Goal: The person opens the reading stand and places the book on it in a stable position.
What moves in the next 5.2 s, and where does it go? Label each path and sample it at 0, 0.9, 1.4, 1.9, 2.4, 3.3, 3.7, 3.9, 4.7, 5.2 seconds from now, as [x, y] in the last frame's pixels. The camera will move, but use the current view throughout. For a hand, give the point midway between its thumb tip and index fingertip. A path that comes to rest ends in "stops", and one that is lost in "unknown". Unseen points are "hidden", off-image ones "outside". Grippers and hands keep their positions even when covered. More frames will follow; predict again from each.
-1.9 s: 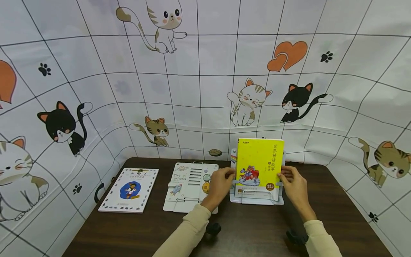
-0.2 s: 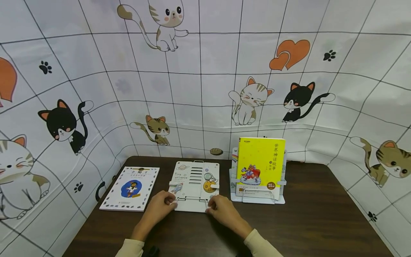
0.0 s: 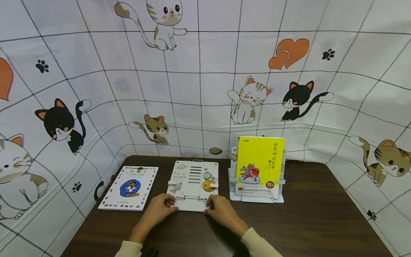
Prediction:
white folding reading stand with space cartoons: [193, 184] [193, 184] [192, 184] [192, 184] [192, 183] [188, 180] [186, 182] [186, 182] [181, 186] [179, 186]
left hand: [175, 204] [174, 206] [166, 183] [170, 173] [169, 172] [165, 165] [163, 167] [164, 165] [165, 155] [177, 151]
right hand: [203, 208] [204, 208] [216, 187] [212, 182] [210, 182] [210, 173] [208, 176] [208, 177] [194, 193] [175, 199]

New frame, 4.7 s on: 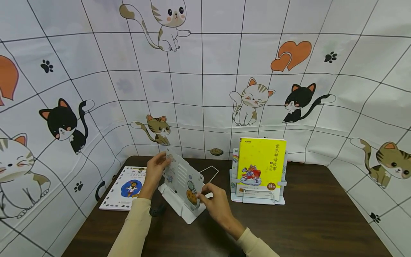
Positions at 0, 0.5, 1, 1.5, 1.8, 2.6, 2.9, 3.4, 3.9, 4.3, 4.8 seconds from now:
white folding reading stand with space cartoons: [183, 186] [181, 186] [181, 186] [180, 187] [179, 189] [187, 186] [190, 184] [197, 176] stops
left hand: [167, 155] [179, 151] [180, 152] [173, 181] [174, 187] [166, 187] [165, 177] [172, 158] stops
right hand: [196, 194] [176, 199] [173, 199] [173, 198] [180, 184] [202, 153] [209, 154] [220, 153] [212, 169] [194, 223] [195, 225]

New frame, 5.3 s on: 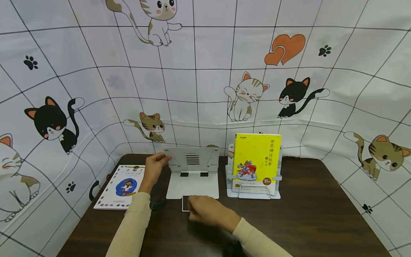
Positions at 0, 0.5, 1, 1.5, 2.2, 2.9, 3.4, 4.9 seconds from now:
white folding reading stand with space cartoons: [193, 172] [192, 172] [192, 172] [193, 174] [192, 175] [193, 175] [191, 176] [189, 185]
left hand: [169, 157] [169, 157] [168, 159] [168, 161] [168, 164] [163, 163] [163, 173] [182, 158]
right hand: [190, 211] [192, 183] [197, 183] [198, 184] [201, 180] [212, 158] [211, 150] [202, 156]

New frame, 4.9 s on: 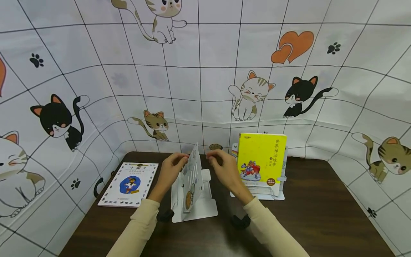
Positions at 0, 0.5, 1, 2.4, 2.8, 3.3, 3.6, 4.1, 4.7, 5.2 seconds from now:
white folding reading stand with space cartoons: [192, 184] [193, 183] [191, 184] [191, 171] stops
white book with blue circle illustration: [130, 184] [130, 184] [130, 184] [130, 184] [130, 184] [130, 185] [136, 188] [138, 187] [141, 184] [148, 174]
left hand: [186, 157] [190, 152] [184, 153] [159, 158] [129, 173] [119, 183] [119, 185] [121, 185] [125, 183] [130, 172]
right hand: [206, 155] [197, 188] [201, 185] [211, 157] [179, 180] [161, 186] [157, 189] [157, 191] [160, 185] [170, 175]

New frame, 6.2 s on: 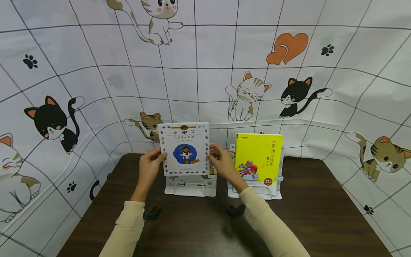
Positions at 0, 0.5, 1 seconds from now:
white book with blue circle illustration: [185, 150] [190, 151] [189, 159]
left hand: [164, 150] [170, 150] [170, 158]
right hand: [205, 151] [208, 151] [209, 160]

